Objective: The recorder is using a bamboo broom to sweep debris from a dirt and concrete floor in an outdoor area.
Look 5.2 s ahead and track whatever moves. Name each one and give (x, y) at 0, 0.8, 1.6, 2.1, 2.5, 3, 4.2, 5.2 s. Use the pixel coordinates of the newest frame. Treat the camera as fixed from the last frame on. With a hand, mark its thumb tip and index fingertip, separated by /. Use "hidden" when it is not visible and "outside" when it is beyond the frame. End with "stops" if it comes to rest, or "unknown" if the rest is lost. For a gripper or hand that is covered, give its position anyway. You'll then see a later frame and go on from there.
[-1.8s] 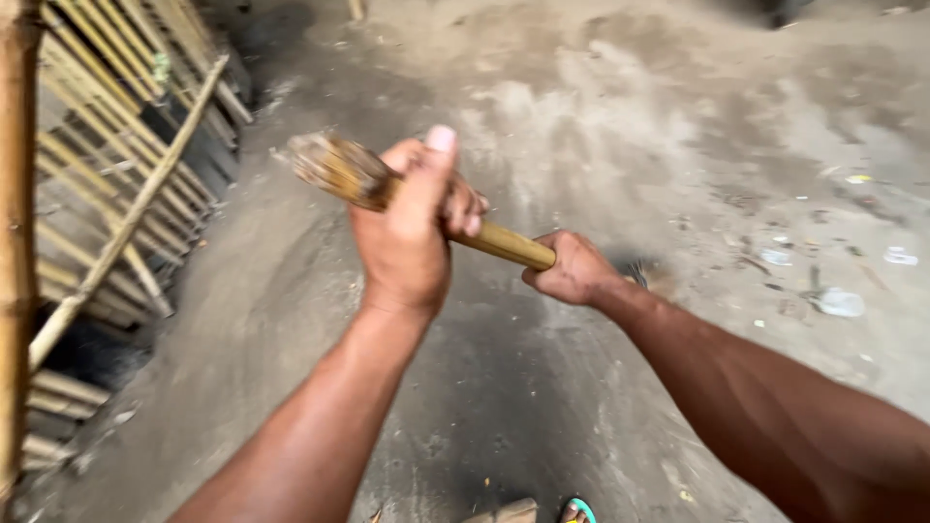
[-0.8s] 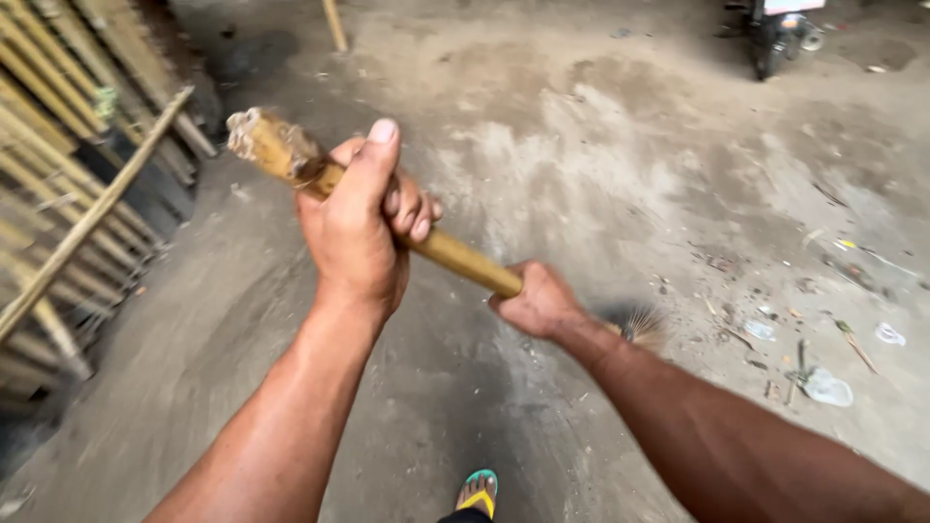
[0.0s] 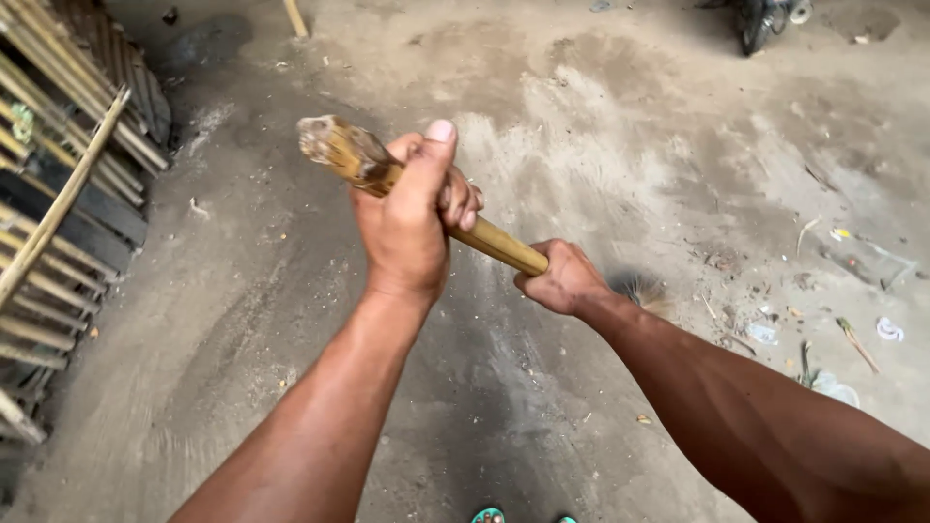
bamboo-handled broom: (520, 256) (707, 218) (656, 154) (609, 163) (643, 128) (715, 124) (543, 109) (647, 38)
left hand: (443, 129)/(433, 189) (702, 7)/(667, 92) (591, 15)/(584, 55) (592, 56)/(579, 91) (592, 9)/(589, 41) (725, 8)/(709, 38) outside/(463, 2) outside
right hand: (524, 288)/(520, 276) (674, 257)/(669, 243) (656, 204)/(654, 202) (605, 211)/(607, 208) (650, 183)/(646, 177) (697, 178)/(690, 169) (557, 162)/(562, 158) (634, 90)/(631, 89)

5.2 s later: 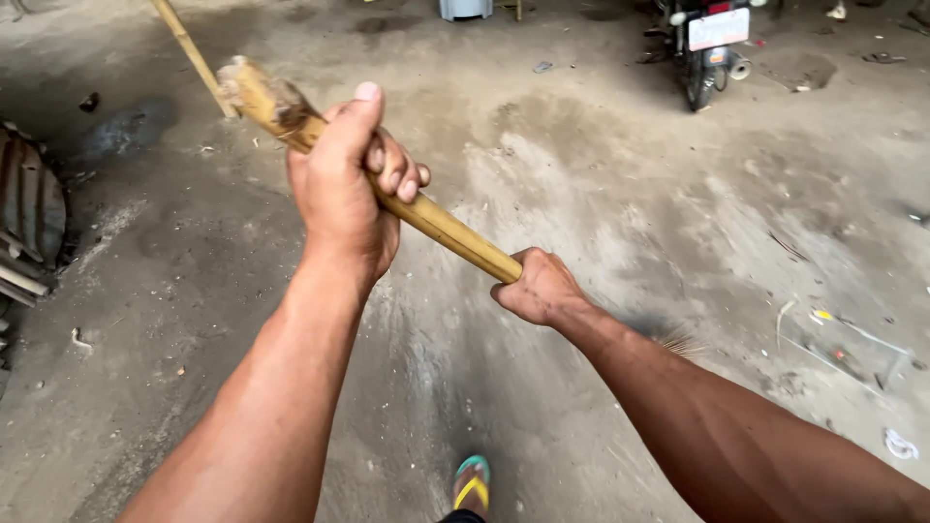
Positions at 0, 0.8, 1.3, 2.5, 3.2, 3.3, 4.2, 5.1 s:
bamboo-handled broom: (491, 260) (581, 123) (724, 141) (685, 11) outside outside outside outside
left hand: (360, 87)/(358, 154) outside/(515, 28) (684, 4)/(673, 35) outside outside outside outside outside
right hand: (505, 293)/(507, 279) (585, 170)/(589, 167) (715, 193)/(721, 194) (676, 64)/(679, 69) (766, 36)/(764, 36) (757, 32)/(753, 36) (739, 29)/(738, 28) (763, 2)/(756, 5)

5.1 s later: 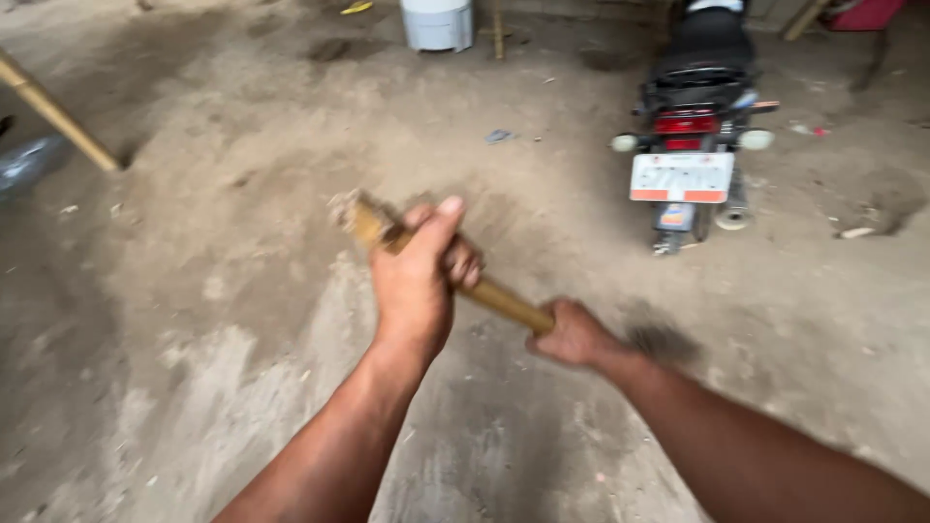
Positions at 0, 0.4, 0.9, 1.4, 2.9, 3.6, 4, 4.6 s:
bamboo-handled broom: (520, 311) (673, 216) (770, 138) (858, 67) outside outside outside outside
left hand: (454, 205)/(437, 246) (591, 57)/(577, 115) (733, 1)/(719, 30) outside outside outside outside outside
right hand: (532, 343)/(536, 329) (664, 258)/(665, 244) (754, 193)/(759, 193) (823, 134)/(835, 131) outside outside/(852, 0) (884, 26)/(882, 30) outside

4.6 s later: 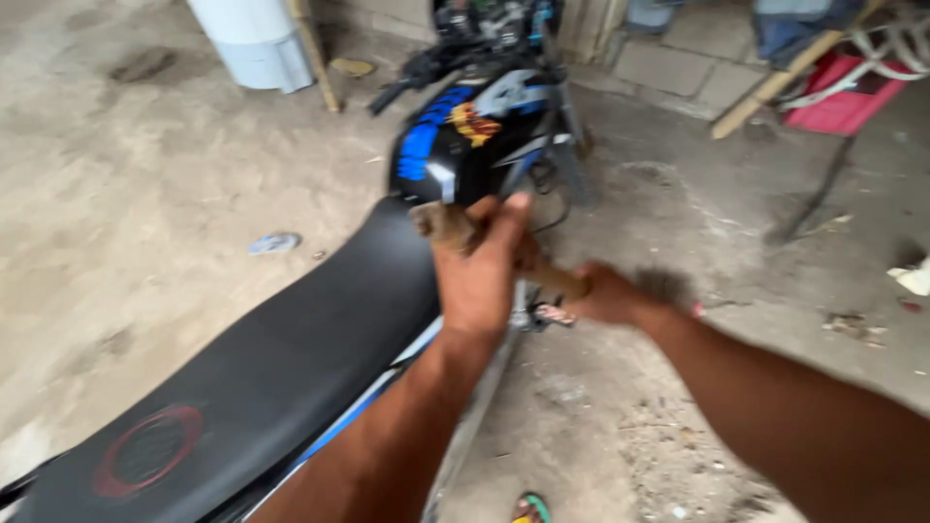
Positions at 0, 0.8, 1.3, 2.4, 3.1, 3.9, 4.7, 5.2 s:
bamboo-handled broom: (559, 280) (745, 220) (848, 29) (877, 14) (916, 63) (892, 20) outside (858, 57)
cream paper scrap: (913, 276) (913, 276) (913, 276) (913, 276) outside outside outside outside
left hand: (519, 207)/(510, 245) (750, 79)/(745, 101) outside outside outside outside outside outside
right hand: (570, 310)/(574, 301) (723, 273)/(737, 267) (813, 103)/(824, 101) (837, 68)/(830, 68) (884, 112)/(880, 115) (862, 70)/(861, 74) outside (817, 114)/(830, 121)

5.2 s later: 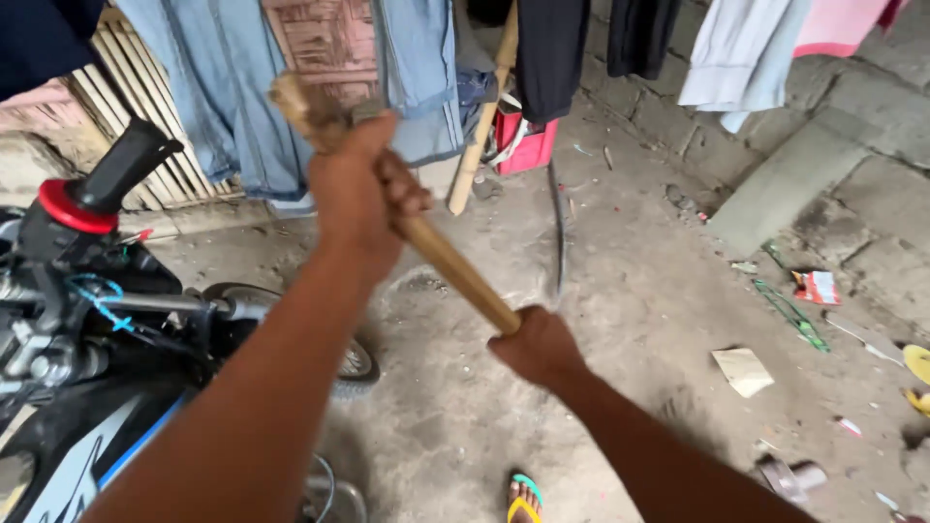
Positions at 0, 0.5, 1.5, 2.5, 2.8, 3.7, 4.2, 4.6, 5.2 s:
bamboo-handled broom: (491, 305) (578, 327) (724, 304) (766, 445) outside hidden hidden hidden hidden
brown slide sandal: (789, 478) (828, 509) hidden hidden hidden hidden outside stops
left hand: (388, 116)/(378, 157) (482, 125)/(479, 165) (713, 170)/(699, 196) (682, 212)/(650, 281) outside unknown
right hand: (497, 340)/(514, 327) (573, 356)/(585, 347) (697, 339)/(702, 331) (739, 461)/(747, 446) outside outside outside unknown

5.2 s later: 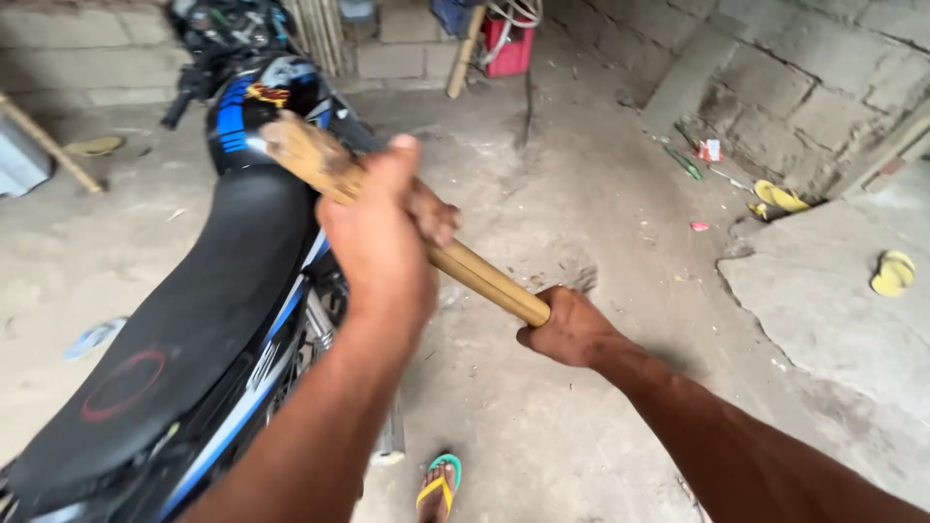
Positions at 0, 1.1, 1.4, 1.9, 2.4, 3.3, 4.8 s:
bamboo-handled broom: (519, 299) (645, 487) outside outside outside outside outside
left hand: (400, 138)/(395, 195) (613, 329)/(562, 404) outside unknown
right hand: (524, 339)/(528, 326) (611, 468)/(621, 444) outside outside outside outside outside

